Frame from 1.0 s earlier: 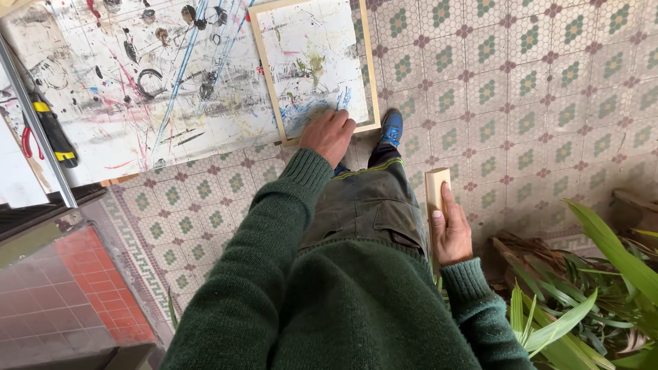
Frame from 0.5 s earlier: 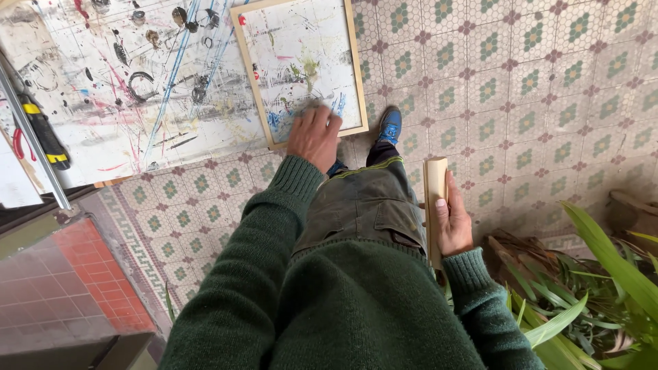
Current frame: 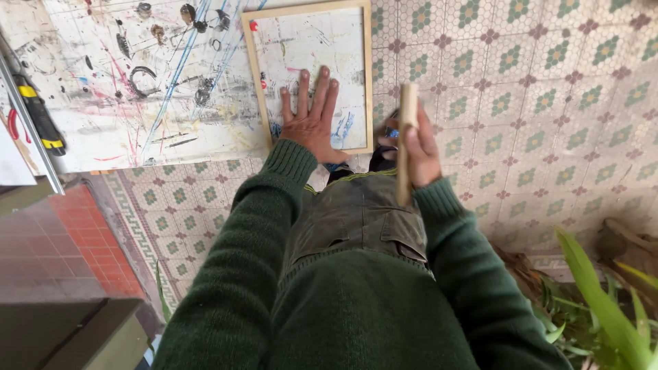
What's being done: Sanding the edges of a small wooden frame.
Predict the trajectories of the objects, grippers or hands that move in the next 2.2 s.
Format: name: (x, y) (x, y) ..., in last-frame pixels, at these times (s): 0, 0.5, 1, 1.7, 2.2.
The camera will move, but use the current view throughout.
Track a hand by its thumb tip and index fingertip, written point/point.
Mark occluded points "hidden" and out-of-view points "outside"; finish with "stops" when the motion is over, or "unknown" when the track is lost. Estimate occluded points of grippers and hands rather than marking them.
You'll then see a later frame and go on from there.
small rectangular wooden frame: (311, 80) (316, 88) (316, 90) (320, 93) (323, 96)
long wooden sanding block: (407, 142) (381, 34) (381, 88) (386, 46) (384, 50)
left hand: (345, 164)/(330, 81) (347, 165)/(333, 90) (344, 168)/(336, 98) (354, 172)/(342, 101) (357, 171)/(340, 101)
right hand: (411, 129)/(417, 99) (375, 51)/(382, 22) (382, 93)/(385, 70) (387, 40)/(397, 7) (387, 50)/(396, 16)

